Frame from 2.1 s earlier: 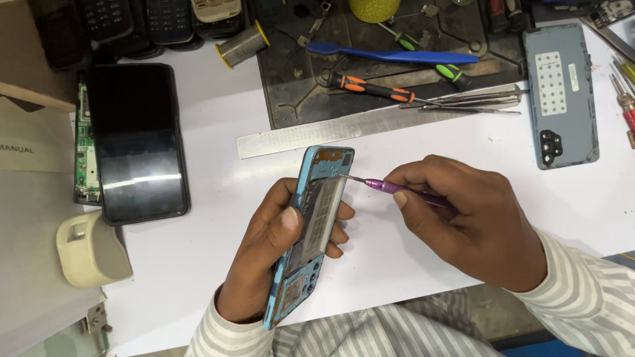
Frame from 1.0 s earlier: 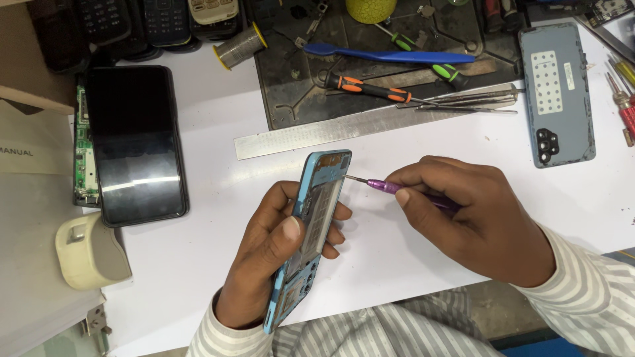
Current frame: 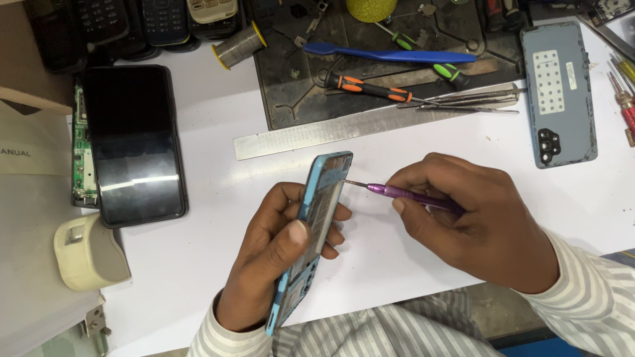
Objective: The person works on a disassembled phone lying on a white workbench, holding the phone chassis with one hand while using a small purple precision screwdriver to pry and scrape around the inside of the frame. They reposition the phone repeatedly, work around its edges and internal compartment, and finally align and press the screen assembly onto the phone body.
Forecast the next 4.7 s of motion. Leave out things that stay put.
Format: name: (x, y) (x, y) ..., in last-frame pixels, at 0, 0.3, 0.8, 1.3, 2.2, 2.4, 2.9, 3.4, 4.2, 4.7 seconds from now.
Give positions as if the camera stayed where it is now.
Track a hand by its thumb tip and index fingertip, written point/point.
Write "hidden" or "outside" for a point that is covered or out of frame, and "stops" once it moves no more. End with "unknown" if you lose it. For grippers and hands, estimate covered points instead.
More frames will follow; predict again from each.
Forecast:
light blue phone chassis: (312, 238) (298, 248) (268, 241) (269, 255) (277, 269) (270, 272) (282, 284) (294, 276) (258, 279) (225, 273)
purple precision screwdriver: (403, 194) (377, 204) (337, 202) (344, 208) (352, 216) (351, 218) (338, 216) (348, 215) (295, 160) (237, 139)
left hand: (300, 221)/(323, 196) (304, 236)/(310, 205) (270, 230)/(282, 203) (263, 241)/(284, 215) (283, 262)/(292, 229) (272, 259)/(287, 230) (287, 284)/(295, 242) (302, 276)/(308, 242) (232, 255)/(274, 234) (180, 245)/(244, 223)
right hand: (401, 207)/(397, 191) (378, 208)/(371, 204) (333, 209)/(329, 203) (337, 214)/(335, 205) (347, 220)/(345, 212) (342, 226)/(346, 216) (323, 224)/(328, 217) (332, 218)/(335, 214) (298, 178)/(305, 167) (242, 149)/(251, 136)

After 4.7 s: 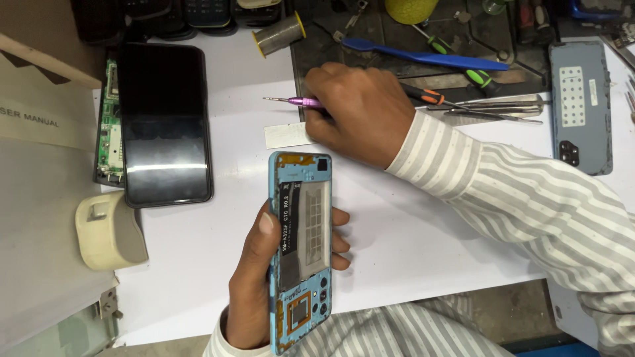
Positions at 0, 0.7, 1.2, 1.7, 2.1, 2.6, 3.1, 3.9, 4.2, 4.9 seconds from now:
light blue phone chassis: (302, 250) (308, 248) (327, 249) (323, 248) (329, 252) (342, 256) (343, 231) (343, 219) (291, 243) (262, 240)
purple precision screwdriver: (312, 103) (382, 197) (398, 195) (399, 193) (412, 198) (420, 200) (437, 194) (476, 183) (427, 190) (346, 152)
left hand: (260, 212)/(316, 197) (262, 214)/(333, 201) (286, 212)/(347, 198) (286, 212)/(338, 193) (320, 229)/(340, 206) (356, 246)/(348, 210) (373, 243)/(330, 198) (371, 243)/(325, 189) (275, 217)/(300, 191) (215, 217)/(275, 177)
right hand: (316, 114)/(327, 101) (374, 203)/(352, 169) (385, 211)/(394, 181) (393, 202)/(398, 191) (402, 206)/(405, 192) (407, 210)/(414, 197) (428, 210)/(436, 194) (459, 194)/(466, 178) (424, 201)/(417, 179) (349, 161)/(357, 148)

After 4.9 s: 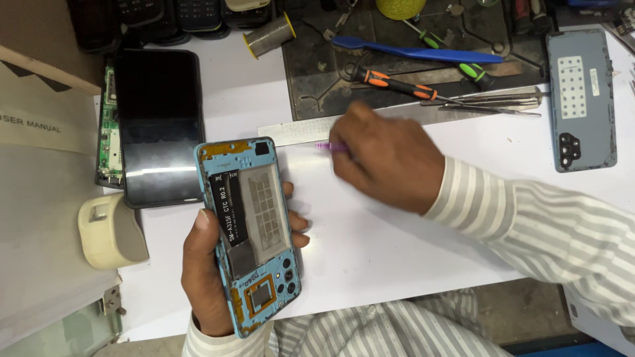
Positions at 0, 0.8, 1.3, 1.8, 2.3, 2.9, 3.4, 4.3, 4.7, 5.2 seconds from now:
light blue phone chassis: (249, 234) (279, 212) (366, 200) (394, 186) (401, 180) (403, 173) (405, 172) (403, 173) (401, 173) (397, 178)
purple precision screwdriver: (334, 147) (411, 94) (486, 116) (525, 151) (549, 163) (489, 156) (446, 193) (437, 197) (417, 203) (419, 191)
left hand: (200, 212)/(263, 173) (230, 189)/(285, 173) (359, 192)/(361, 169) (389, 227)/(388, 135) (390, 224)/(382, 129) (358, 230)/(327, 148) (362, 225)/(328, 145) (362, 227)/(328, 145) (359, 226)/(325, 146) (365, 224)/(340, 151)
right hand: (337, 155)/(344, 142) (417, 108)/(420, 90) (502, 137)/(512, 119) (526, 165)/(526, 151) (555, 159)/(541, 149) (492, 158)/(532, 130) (450, 199)/(470, 158) (433, 204)/(457, 177) (419, 223)/(463, 205) (423, 203)/(468, 171)

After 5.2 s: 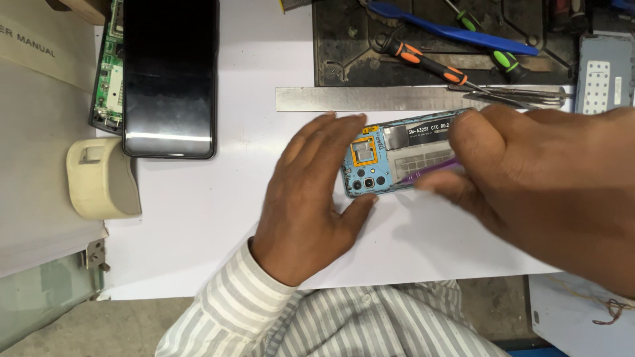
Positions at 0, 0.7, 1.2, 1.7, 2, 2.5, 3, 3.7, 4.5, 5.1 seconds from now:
light blue phone chassis: (410, 154) (411, 153) (411, 151) (413, 149) (411, 148) (410, 147) (412, 145) stops
left hand: (368, 202)/(357, 117) (368, 195)/(372, 123) (367, 193)/(371, 121) (369, 191)/(371, 118) (368, 191)/(370, 118) (368, 190)/(369, 118) (369, 188)/(371, 115) (368, 188)/(370, 115) (369, 187)/(371, 112) (385, 181)/(385, 165)
right hand: (432, 184)/(483, 155) (434, 208)/(439, 164) (479, 209)/(427, 186) (455, 199)/(446, 177) (473, 209)/(431, 193) (469, 204)/(428, 182) (445, 196)/(443, 172) (440, 195)/(450, 174) (482, 198)/(428, 181) (490, 193)/(467, 174)

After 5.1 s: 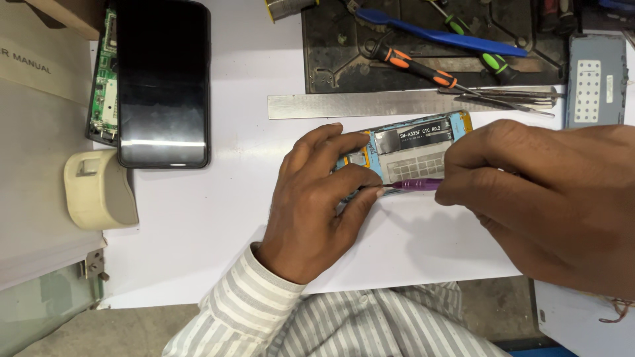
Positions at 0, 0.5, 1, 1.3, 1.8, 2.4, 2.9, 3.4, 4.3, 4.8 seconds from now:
purple precision screwdriver: (428, 184) (439, 171) (435, 169) (426, 174) (425, 174) (420, 167) (409, 171) (398, 174) (407, 174) (416, 168)
left hand: (374, 196)/(374, 181) (313, 86)/(314, 77) (338, 139)/(338, 84) (360, 195)/(355, 118) (361, 199)/(353, 119) (359, 199)/(351, 119) stops
right hand: (478, 208)/(453, 191) (465, 186)/(469, 169) (460, 188)/(463, 174) (449, 190)/(455, 179) (452, 188)/(455, 177) (424, 178)/(450, 151) (461, 193)/(415, 178) (421, 179)/(453, 164) (428, 190)/(432, 173) (427, 184)/(452, 150)

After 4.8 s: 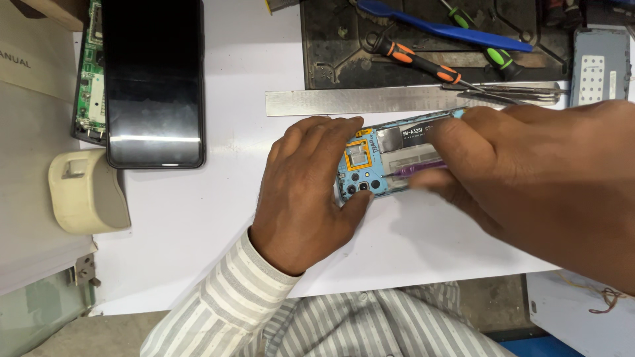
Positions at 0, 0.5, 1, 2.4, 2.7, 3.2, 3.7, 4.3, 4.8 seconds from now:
purple precision screwdriver: (425, 167) (406, 175) (415, 173) (427, 166) (415, 170) (423, 169) (424, 168) (418, 171) (419, 170)
left hand: (362, 196)/(357, 119) (365, 196)/(358, 118) (365, 194)/(361, 118) (367, 195)/(362, 117) (366, 194)/(362, 116) (368, 196)/(362, 118) (365, 196)/(369, 128) (365, 195)/(368, 125) unknown
right hand: (437, 184)/(461, 149) (447, 196)/(413, 157) (469, 192)/(424, 177) (433, 192)/(437, 154) (451, 185)/(439, 166) (449, 181)/(450, 160) (468, 181)/(441, 164) (463, 182)/(438, 171) (463, 183)/(437, 169)

